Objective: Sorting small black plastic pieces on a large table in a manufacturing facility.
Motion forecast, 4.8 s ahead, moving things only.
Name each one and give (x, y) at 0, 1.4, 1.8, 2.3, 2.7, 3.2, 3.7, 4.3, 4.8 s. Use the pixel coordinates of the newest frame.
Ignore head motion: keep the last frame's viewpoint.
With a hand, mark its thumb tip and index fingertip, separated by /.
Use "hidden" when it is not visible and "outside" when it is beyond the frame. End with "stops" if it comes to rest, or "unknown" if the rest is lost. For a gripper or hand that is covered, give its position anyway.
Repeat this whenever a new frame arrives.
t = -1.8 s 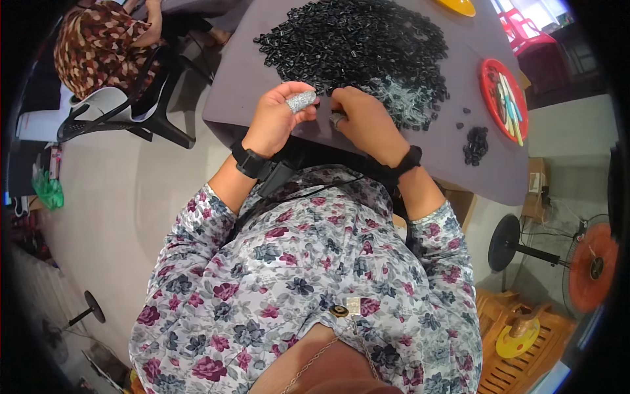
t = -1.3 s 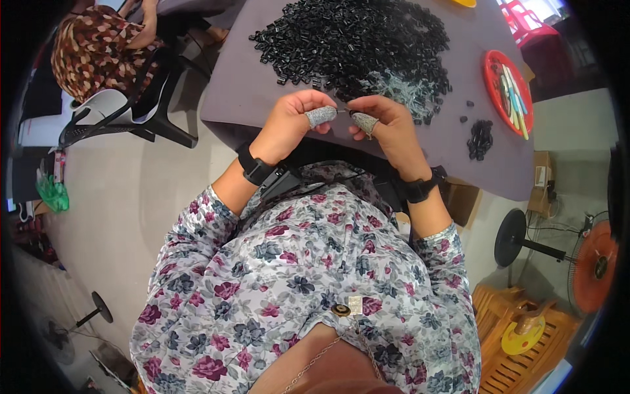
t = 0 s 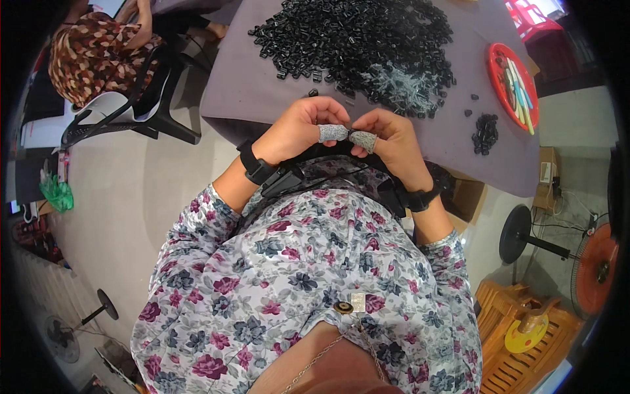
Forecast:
small black plastic buckle: (349, 133) (351, 135) hidden hidden hidden hidden hidden (466, 116) (466, 116)
small black plastic buckle: hidden (410, 133) (410, 133) (410, 133) (410, 133) (410, 133) (410, 133) (398, 127) (382, 122)
left hand: (337, 130)/(347, 120) (345, 125)/(355, 112) (347, 130)/(357, 111) (339, 128)/(356, 111) (337, 129)/(353, 113) (336, 145)/(355, 121) (355, 126)/(377, 114) (364, 124)/(385, 115) (386, 123)/(399, 121)
right hand: (359, 136)/(350, 127) (357, 143)/(349, 127) (358, 148)/(348, 126) (360, 144)/(352, 125) (351, 143)/(347, 126) (347, 158)/(347, 147) (454, 132)/(463, 123) (404, 134)/(403, 123) (416, 138)/(410, 122)

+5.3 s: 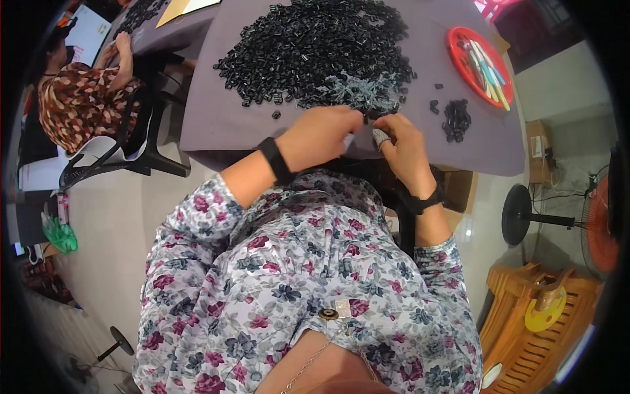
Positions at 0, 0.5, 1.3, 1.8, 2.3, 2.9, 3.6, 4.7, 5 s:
small black plastic buckle: (327, 129) (308, 128) (312, 132) (311, 131) (311, 135) (265, 110) (273, 109) (303, 122) (313, 121)
left hand: (345, 136)/(356, 127) (301, 127)/(310, 124) (303, 129)/(313, 127) (305, 130)/(314, 127) (300, 138)/(314, 132) (262, 108)/(269, 104) (269, 110)/(274, 105) (299, 126)/(306, 120) (297, 126)/(304, 120)
right hand: (385, 137)/(379, 124) (353, 134)/(353, 125) (326, 140)/(323, 130) (326, 137)/(317, 115) (330, 140)/(315, 119) (310, 106)/(300, 96) (309, 106)/(299, 95) (325, 125)/(312, 118) (334, 127)/(319, 118)

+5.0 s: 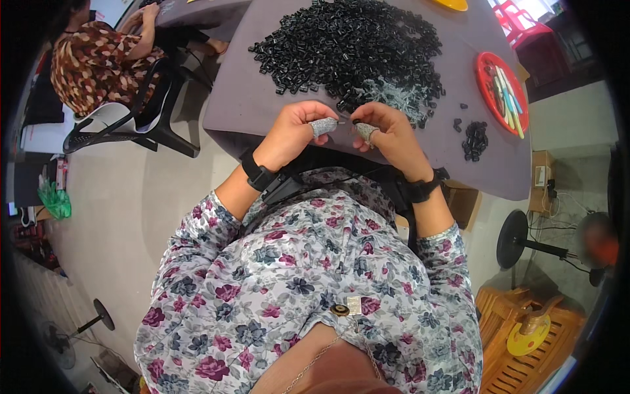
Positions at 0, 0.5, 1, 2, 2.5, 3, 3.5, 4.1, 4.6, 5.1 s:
small black plastic buckle: (349, 122) (347, 123) (347, 131) (358, 120) (352, 120) hidden hidden hidden (465, 129) (465, 129)
small black plastic piece: (312, 109) (312, 109) (312, 109) (312, 109) (312, 109) (312, 109) (312, 109) (313, 105) (320, 107) (326, 110)
left hand: (328, 124)/(336, 120) (333, 125)/(341, 121) (331, 132)/(343, 125) (348, 118)/(357, 111) (345, 116)/(354, 106) (351, 136)/(361, 121) (343, 166)/(362, 142) (299, 110)/(314, 100) (321, 118)/(341, 102) (312, 120)/(331, 103)
right hand: (364, 131)/(352, 120) (358, 128)/(355, 120) (359, 138)/(352, 128) (365, 125)/(366, 119) (355, 131)/(351, 117) (359, 148)/(355, 131) (353, 174)/(357, 165) (429, 126)/(435, 116) (374, 137)/(356, 117) (371, 132)/(352, 115)

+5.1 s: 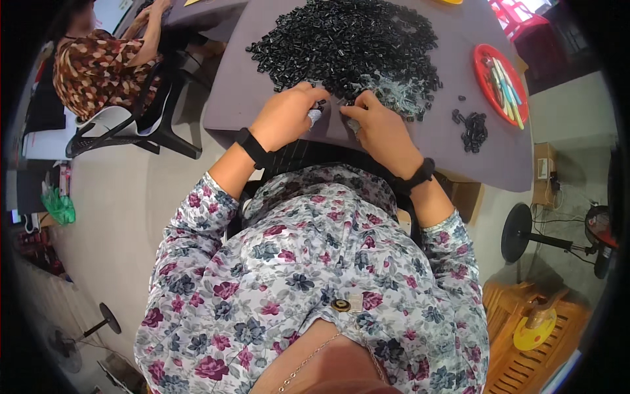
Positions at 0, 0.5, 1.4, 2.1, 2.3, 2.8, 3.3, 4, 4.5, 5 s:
small black plastic piece: hidden hidden hidden (329, 99) (329, 101) (330, 103) (339, 103) (334, 148) (322, 105) (325, 106)
left hand: (306, 115)/(325, 98) (307, 115)/(329, 96) (309, 115)/(328, 94) (304, 106)/(326, 94) (297, 101)/(319, 88) (316, 104)/(327, 97) (327, 109)/(334, 105) (323, 142)/(333, 143) (309, 114)/(319, 114) (313, 104)/(321, 101)
right hand: (366, 126)/(347, 109) (371, 123)/(350, 103) (369, 128)/(358, 113) (369, 129)/(358, 111) (369, 130)/(359, 113) (370, 130)/(360, 114) (363, 118)/(350, 92) (346, 150)/(338, 146) (358, 107)/(348, 98) (354, 107)/(350, 100)

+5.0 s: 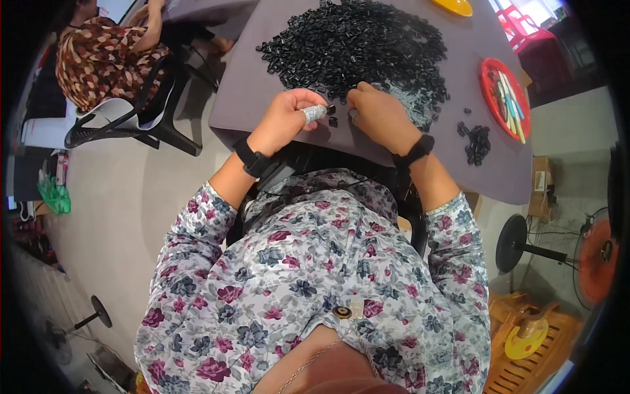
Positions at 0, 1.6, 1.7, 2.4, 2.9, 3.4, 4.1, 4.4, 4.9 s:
left hand: (319, 107)/(327, 104) (332, 105)/(339, 103) (335, 109)/(341, 105) (323, 100)/(330, 100) (299, 88)/(310, 81) (281, 83)/(291, 74) (283, 89)/(297, 77) (296, 93)/(310, 87) (302, 91)/(308, 87)
right hand: (360, 112)/(355, 105) (348, 116)/(344, 101) (349, 117)/(344, 101) (351, 119)/(348, 105) (353, 129)/(348, 119) stops

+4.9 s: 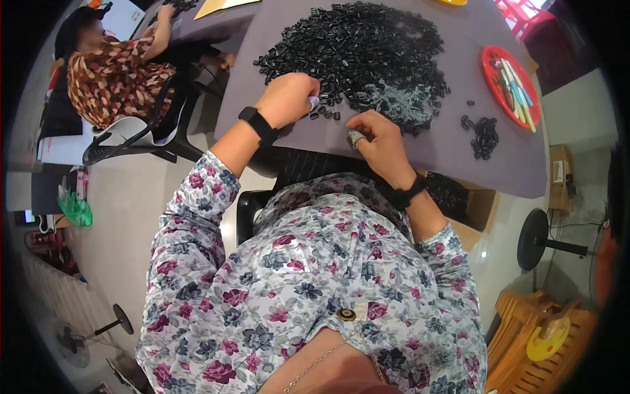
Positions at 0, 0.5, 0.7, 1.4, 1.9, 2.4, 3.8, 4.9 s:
small black plastic piece: (321, 98) (338, 115) (339, 120) (344, 123) (346, 126) (350, 131) (343, 121) (349, 135)
left hand: (305, 99)/(311, 94) (327, 112)/(336, 108) (329, 117)/(336, 114) (332, 121)/(339, 119) (336, 127)/(340, 127) (340, 133)/(346, 132) (329, 123)/(334, 123) (339, 133)/(345, 135)

